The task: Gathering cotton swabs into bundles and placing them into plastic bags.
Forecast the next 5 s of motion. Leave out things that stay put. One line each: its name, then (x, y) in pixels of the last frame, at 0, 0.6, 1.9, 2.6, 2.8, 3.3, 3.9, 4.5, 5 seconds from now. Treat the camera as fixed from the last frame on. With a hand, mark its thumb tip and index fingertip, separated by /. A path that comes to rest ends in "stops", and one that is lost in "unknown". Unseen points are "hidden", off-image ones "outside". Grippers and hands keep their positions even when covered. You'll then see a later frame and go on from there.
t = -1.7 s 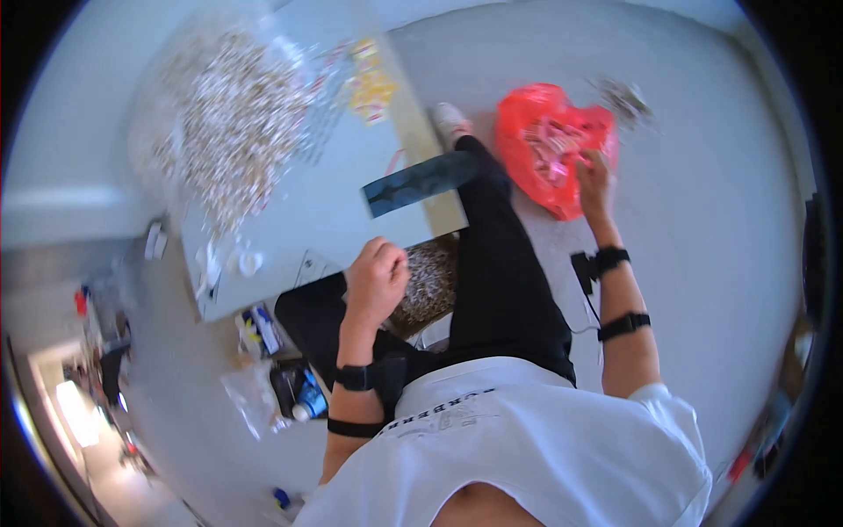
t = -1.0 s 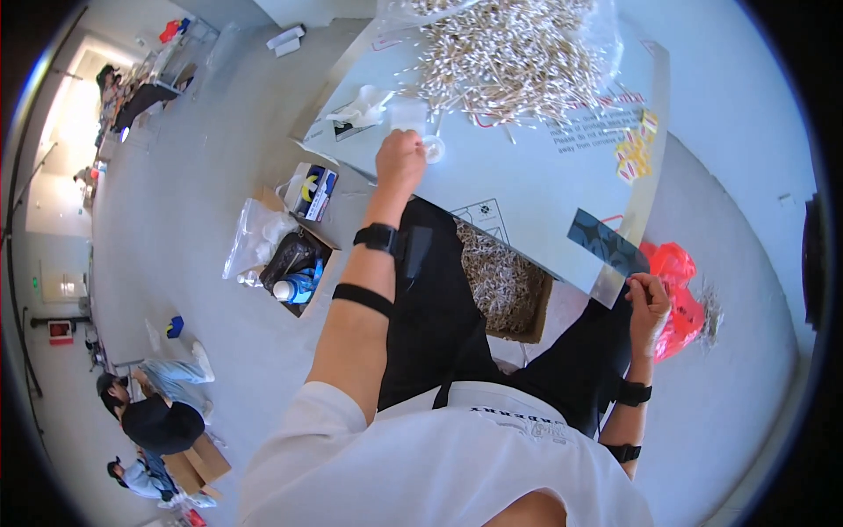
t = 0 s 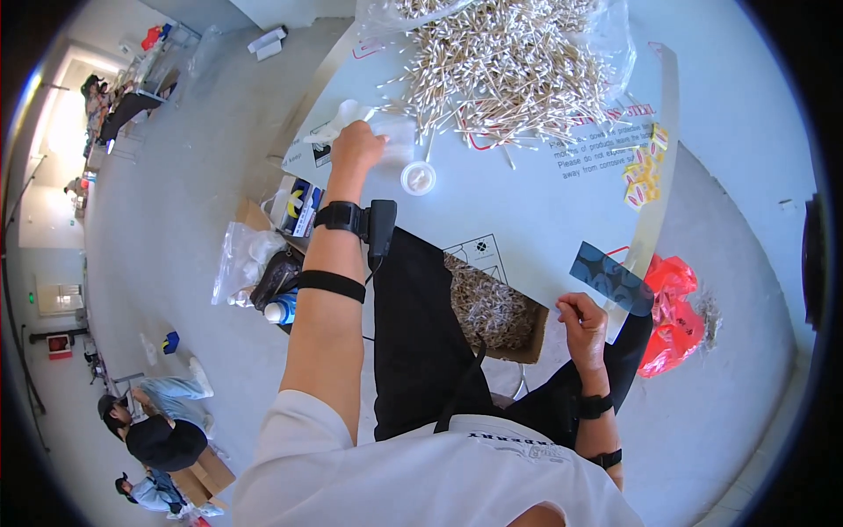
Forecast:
small clear plastic bag: (394, 136) (436, 147) (578, 337) (594, 331) (603, 328) (673, 313) (661, 303) (649, 302) (637, 293)
left hand: (382, 140)/(366, 139) (419, 136)/(418, 135) (576, 327)/(564, 326) (576, 325)/(593, 317) (578, 308)/(587, 305) (656, 287)/(662, 284) (648, 276)/(653, 276) (637, 274)/(639, 273) (618, 261)/(618, 257)
right hand: (562, 304)/(561, 303) (563, 295)/(567, 283) (586, 322)/(578, 328) (577, 333)/(582, 339) (586, 334)/(591, 337) (652, 309)/(650, 311) (642, 297)/(639, 301) (625, 293)/(621, 304) (595, 288)/(598, 302)

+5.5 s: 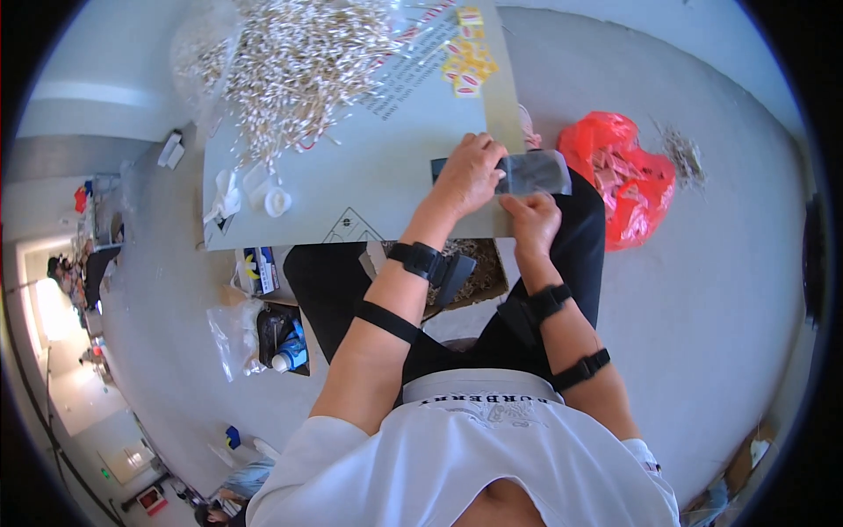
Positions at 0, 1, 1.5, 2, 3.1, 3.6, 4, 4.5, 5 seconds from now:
small clear plastic bag: (537, 173) (472, 154) stops
bundle of cotton swabs: hidden (348, 139) (377, 152) (377, 151) (394, 155) (399, 161) (423, 188) stops
left hand: (499, 170)/(503, 155) (336, 172)/(322, 143) (346, 131)/(345, 123) (341, 165)/(345, 158) (377, 146)/(377, 134) (392, 162)/(391, 158) (330, 153)/(327, 132) (358, 145)/(352, 139) (367, 159)/(364, 148)
right hand: (504, 201)/(519, 213) (367, 160)/(375, 125) (412, 159)/(411, 153) (411, 158)/(408, 151) (416, 162)/(414, 156) (412, 167)/(407, 144) (441, 191)/(442, 179) (438, 188)/(440, 174) (394, 113)/(369, 111)

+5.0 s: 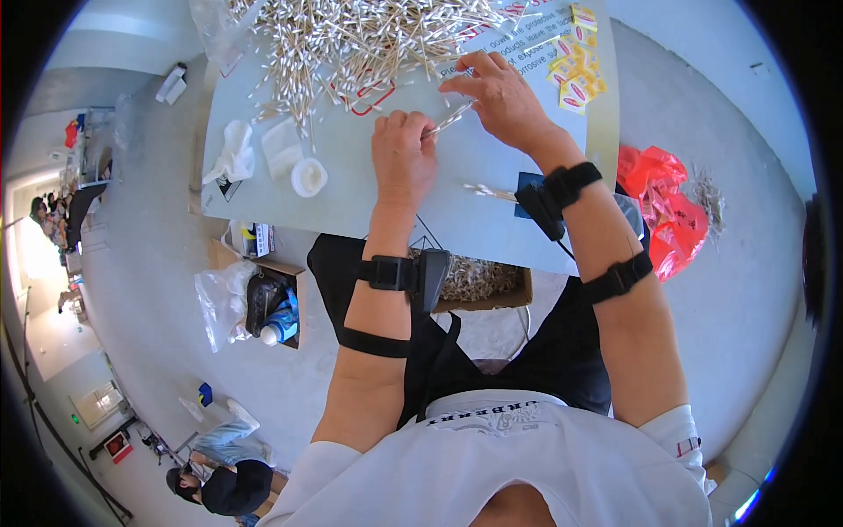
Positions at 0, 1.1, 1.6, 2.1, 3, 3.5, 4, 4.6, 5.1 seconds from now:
bundle of cotton swabs: (491, 192) (491, 192) (491, 192) (508, 187) (496, 188) (510, 188) (511, 185) (513, 187) (527, 179)
left hand: (427, 141)/(428, 128) (424, 154)/(419, 129) (461, 152)/(459, 132) (487, 177)/(490, 160) (396, 86)/(411, 47) (496, 171)/(494, 126) (515, 197)/(499, 142) (488, 164)/(468, 122) (540, 211)/(520, 147)
right hand: (477, 97)/(447, 85) (473, 127)/(467, 111) (449, 100)/(460, 94) (504, 132)/(506, 132) (472, 92)/(476, 93) (533, 145)/(524, 129) (519, 155)/(512, 151) (560, 162)/(554, 140) (576, 185)/(567, 161)

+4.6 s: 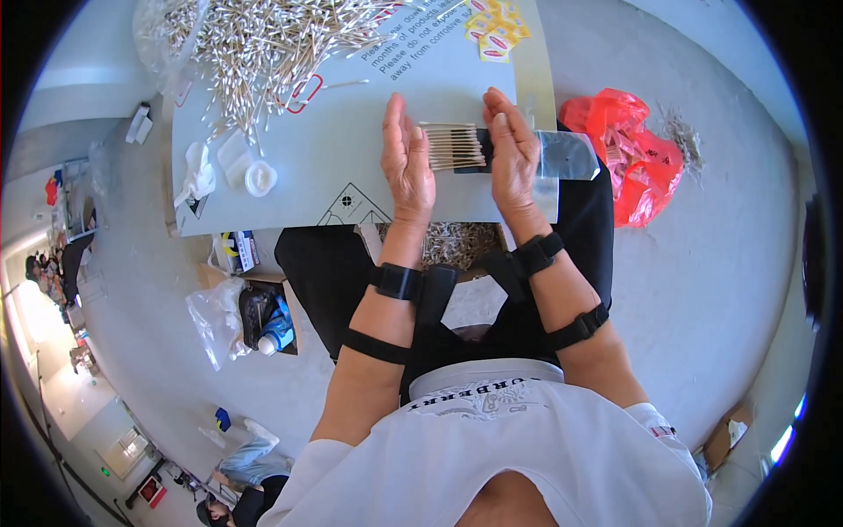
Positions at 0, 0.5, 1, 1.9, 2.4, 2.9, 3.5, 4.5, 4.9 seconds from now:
small clear plastic bag: (569, 155) (569, 155) (569, 155) (569, 155) (569, 155) (569, 155) (574, 152) (549, 152) (548, 154)
bundle of cotton swabs: (453, 146) (469, 138) (477, 142) (475, 141) (484, 150) (490, 149) (493, 146) (514, 144) (516, 145)
left hand: (417, 127)/(396, 95) (489, 166)/(454, 108) (451, 118)/(430, 87) (475, 143)/(433, 99) (435, 119)/(429, 89) (498, 186)/(480, 127) (497, 182)/(479, 125) (529, 176)/(499, 121) unknown
right hand: (496, 113)/(487, 94) (517, 132)/(505, 111) (513, 114)/(500, 94) (542, 122)/(522, 102) (539, 125)/(523, 104) (507, 174)/(500, 140) (527, 158)/(527, 161) (536, 151)/(543, 157) (534, 150)/(542, 156)

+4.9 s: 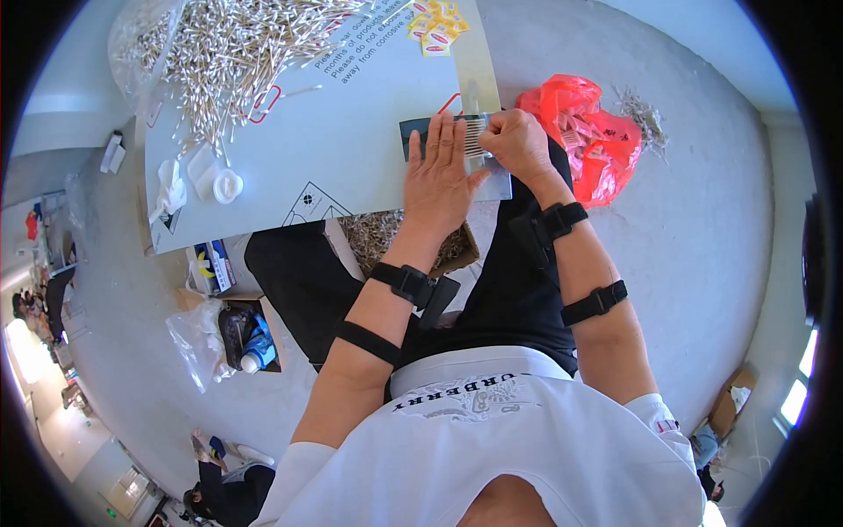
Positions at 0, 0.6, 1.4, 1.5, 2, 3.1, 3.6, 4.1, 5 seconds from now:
bundle of cotton swabs: (465, 132) (468, 134) (474, 134) (476, 134) (480, 136) (492, 133) (483, 131) stops
right hand: (483, 134)/(492, 140) (542, 126)/(537, 129) (507, 132)/(507, 146) (506, 133)/(506, 147) (515, 127)/(505, 146) (501, 126)/(497, 130) (500, 139)/(503, 138) (501, 135)/(501, 134) (507, 118)/(497, 128)

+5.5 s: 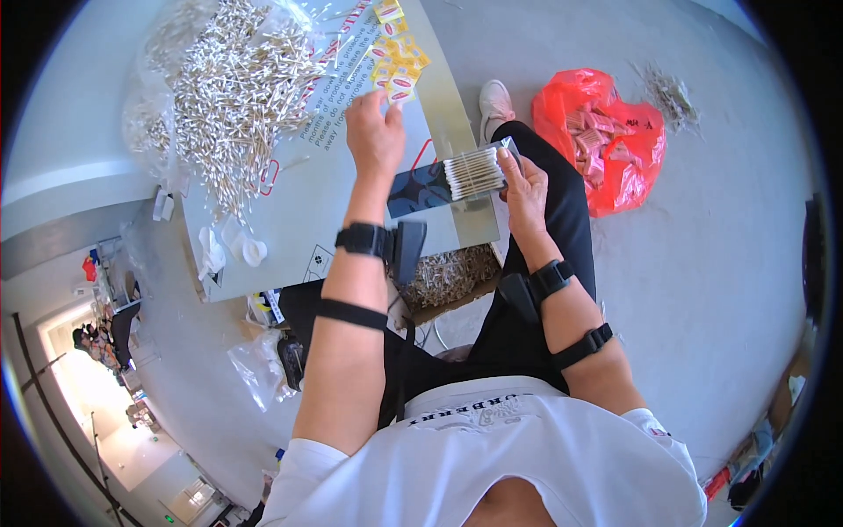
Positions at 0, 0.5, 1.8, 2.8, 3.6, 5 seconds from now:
bundle of cotton swabs: (474, 174) (471, 173) (478, 169) (477, 170) (470, 173) (497, 168)
small yellow paper label: (399, 92) (393, 79) (472, 171) (472, 172) (473, 171) hidden
left hand: (400, 104)/(386, 91) (392, 85)/(380, 87) (455, 161)/(452, 158) (482, 207)/(450, 158) (482, 209)/(437, 165) (310, 139)/(301, 131)
right hand: (501, 151)/(492, 165) (490, 155)/(487, 165) (488, 153)/(487, 161) (488, 147)/(486, 154) (492, 149)/(491, 155) (341, 116)/(346, 113)

